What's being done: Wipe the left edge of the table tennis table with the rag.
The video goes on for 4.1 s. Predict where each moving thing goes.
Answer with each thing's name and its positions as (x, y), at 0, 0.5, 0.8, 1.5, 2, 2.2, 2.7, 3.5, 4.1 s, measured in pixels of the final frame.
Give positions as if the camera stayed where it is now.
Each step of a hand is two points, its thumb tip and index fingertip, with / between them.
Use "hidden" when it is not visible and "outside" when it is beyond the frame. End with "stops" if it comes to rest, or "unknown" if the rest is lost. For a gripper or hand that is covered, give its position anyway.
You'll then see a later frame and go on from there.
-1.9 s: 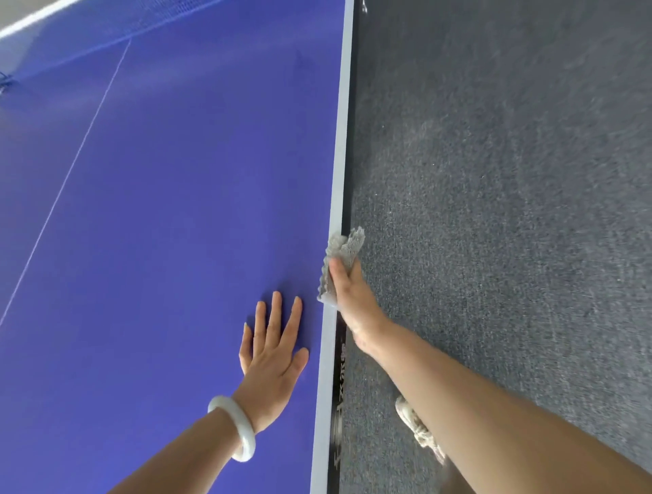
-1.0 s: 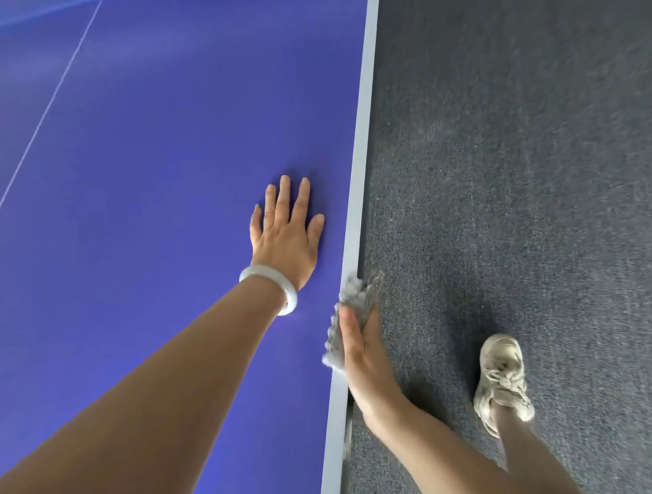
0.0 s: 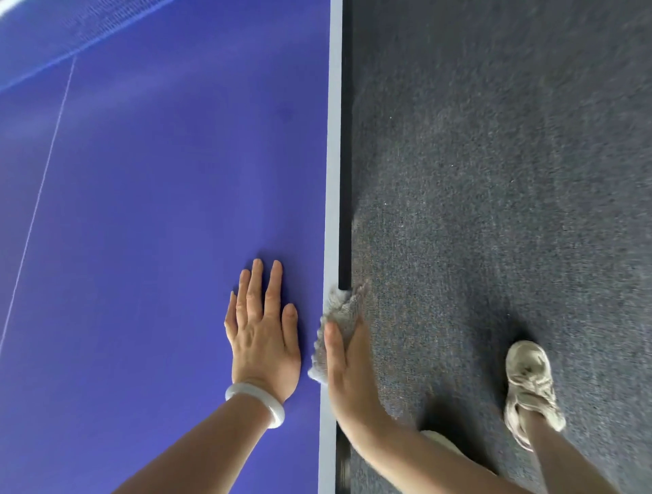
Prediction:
gray rag: (337, 326) (336, 266) (337, 205) (334, 175) (336, 95) (338, 93) (339, 63) (343, 42) (337, 35)
left hand: (283, 306)/(271, 264) (283, 305)/(273, 265) (283, 305)/(273, 265) (295, 169)/(281, 143) (291, 144)/(275, 117) (289, 144)/(274, 118) (292, 145)/(275, 120) (294, 139)/(282, 134) (297, 40)/(284, 19)
right hand: (321, 321)/(329, 309) (323, 262)/(336, 249) (323, 201)/(337, 197) (325, 171)/(354, 163) (326, 96)/(356, 88) (330, 96)/(344, 71) (331, 68)/(339, 62) (330, 33)/(342, 48) (328, 26)/(352, 25)

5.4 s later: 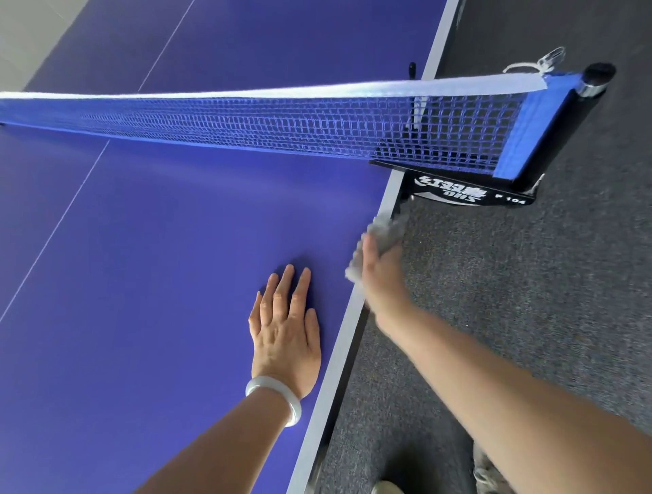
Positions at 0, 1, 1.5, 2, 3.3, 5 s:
gray rag: (376, 242) (371, 264) (316, 445) outside outside outside
left hand: (308, 308)/(301, 268) (297, 351)/(299, 310) (256, 469)/(257, 413) (245, 474)/(251, 419) outside outside
right hand: (364, 236)/(373, 234) (361, 259)/(382, 256) (302, 445)/(317, 427) outside/(297, 472) outside outside

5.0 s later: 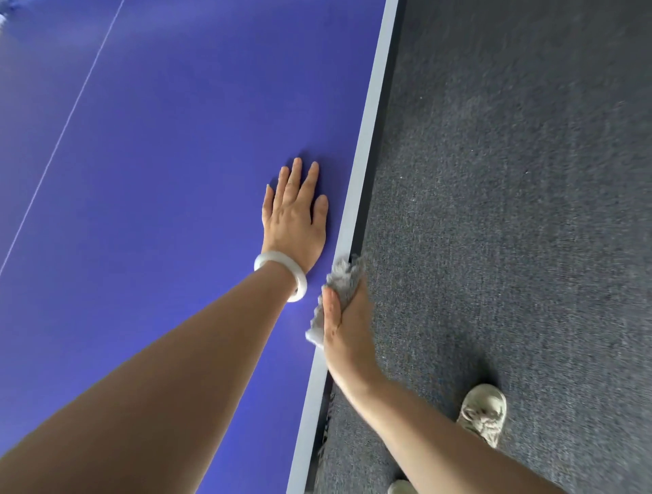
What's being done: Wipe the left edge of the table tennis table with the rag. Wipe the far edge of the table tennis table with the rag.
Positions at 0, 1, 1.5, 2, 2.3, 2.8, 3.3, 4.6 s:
gray rag: (335, 293) (326, 351) outside outside outside outside outside outside
left hand: (317, 195)/(310, 162) (275, 367)/(263, 325) (273, 378)/(268, 330) (265, 427)/(261, 382) (264, 425)/(261, 379) (266, 425)/(262, 379) (289, 444)/(264, 382) outside
right hand: (324, 286)/(346, 276) (309, 355)/(338, 332) outside/(306, 481) outside outside outside outside/(375, 478) outside

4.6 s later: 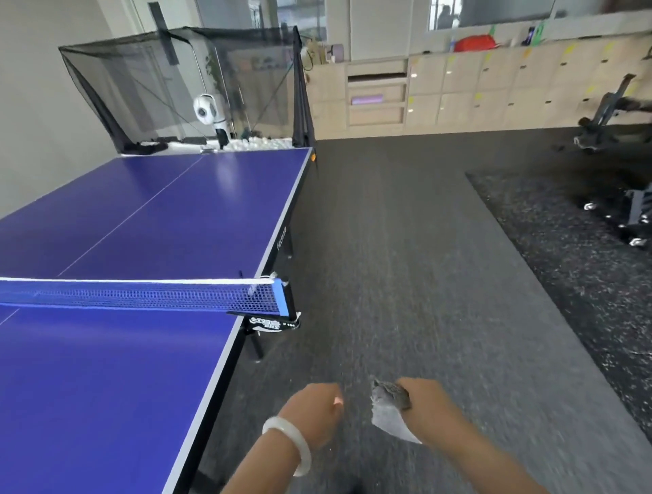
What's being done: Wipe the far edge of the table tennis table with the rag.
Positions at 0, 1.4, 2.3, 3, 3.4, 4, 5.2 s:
gray rag: (391, 409) (257, 277) (256, 276) (268, 251) (260, 264) (271, 242) (286, 209)
left hand: (333, 398)/(336, 405) (251, 249)/(253, 246) (258, 244)/(262, 238) (251, 245)/(254, 237) (250, 247)/(254, 237) (255, 240)/(256, 238) (265, 217)/(259, 212)
right hand: (403, 400)/(404, 410) (258, 269)/(255, 270) (245, 268)/(260, 273) (268, 238)/(274, 244) (260, 253)/(267, 259) (272, 229)/(280, 238) (287, 200)/(288, 208)

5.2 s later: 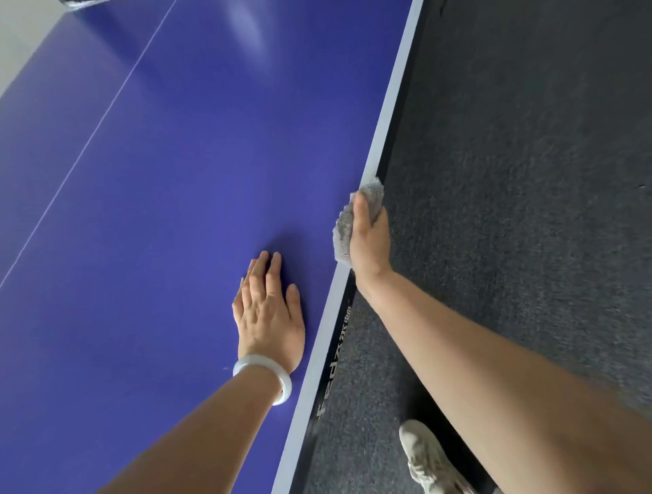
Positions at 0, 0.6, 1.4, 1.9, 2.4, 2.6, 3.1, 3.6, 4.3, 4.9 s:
gray rag: (356, 219) (364, 203) (366, 188) (362, 194) (367, 171) (375, 144) (365, 172) (364, 180) (385, 101) (399, 56)
left hand: (285, 286)/(272, 255) (289, 285)/(271, 255) (311, 253)/(300, 228) (333, 155)/(308, 131) (330, 156)/(306, 128) (332, 154)/(309, 128) (332, 154)/(308, 129) (332, 154)/(308, 127) (368, 53)/(342, 40) (369, 59)/(341, 44)
right hand: (357, 197)/(362, 205) (363, 182)/(362, 191) (362, 156)/(374, 168) (362, 161)/(385, 167) (376, 128)/(385, 155) (378, 105)/(391, 130) (364, 136)/(379, 156) (365, 140)/(378, 165) (390, 65)/(410, 87) (402, 24)/(421, 49)

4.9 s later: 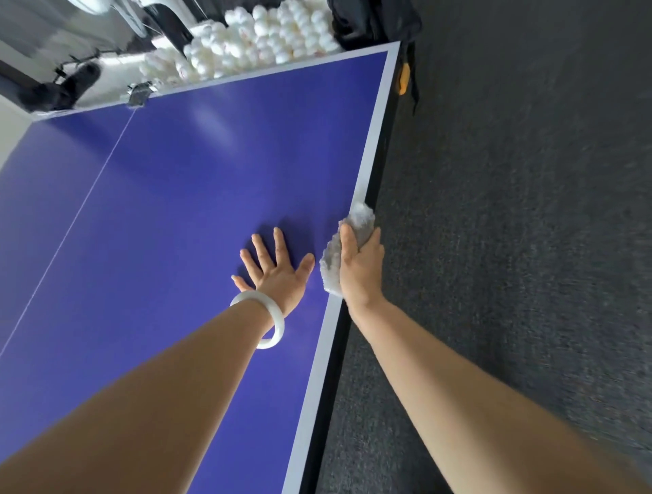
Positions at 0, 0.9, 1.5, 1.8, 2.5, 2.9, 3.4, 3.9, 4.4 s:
gray rag: (344, 247) (335, 307) (361, 202) (356, 206) (378, 119) (386, 77) (385, 97) (362, 203) (363, 195)
left hand: (308, 254)/(277, 230) (309, 256)/(277, 230) (312, 209)/(286, 191) (339, 146)/(311, 126) (344, 150)/(314, 128) (344, 150)/(314, 129) (343, 149)/(314, 127) (336, 152)/(314, 126) (307, 259)/(299, 223)
right hand: (341, 224)/(374, 226) (331, 276)/(348, 269) (358, 174)/(358, 187) (354, 172)/(366, 189) (377, 89)/(387, 116) (387, 46)/(383, 82) (382, 62)/(381, 95) (356, 169)/(371, 180) (360, 163)/(361, 177)

